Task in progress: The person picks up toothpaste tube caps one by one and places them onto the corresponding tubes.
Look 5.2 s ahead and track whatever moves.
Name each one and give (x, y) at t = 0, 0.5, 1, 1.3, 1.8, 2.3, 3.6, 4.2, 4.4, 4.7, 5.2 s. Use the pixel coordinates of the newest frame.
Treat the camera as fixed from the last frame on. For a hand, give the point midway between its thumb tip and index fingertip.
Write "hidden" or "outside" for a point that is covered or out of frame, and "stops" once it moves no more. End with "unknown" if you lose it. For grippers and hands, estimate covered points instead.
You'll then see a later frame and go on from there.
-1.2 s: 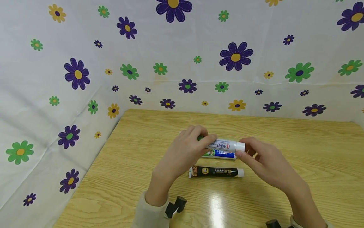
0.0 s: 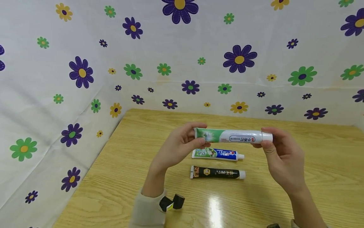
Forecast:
white and green toothpaste tube: (233, 136) (231, 137) (235, 137) (235, 136) (233, 136) (230, 132) (223, 134) (221, 137) (220, 137) (220, 137) hidden
left hand: (199, 133) (197, 135) (204, 137) (205, 136) (206, 136) (200, 127) (195, 129) (192, 137) (192, 138) (194, 133) unknown
right hand: (251, 134) (250, 134) (253, 132) (252, 130) (249, 128) (247, 128) (235, 135) (233, 136) stops

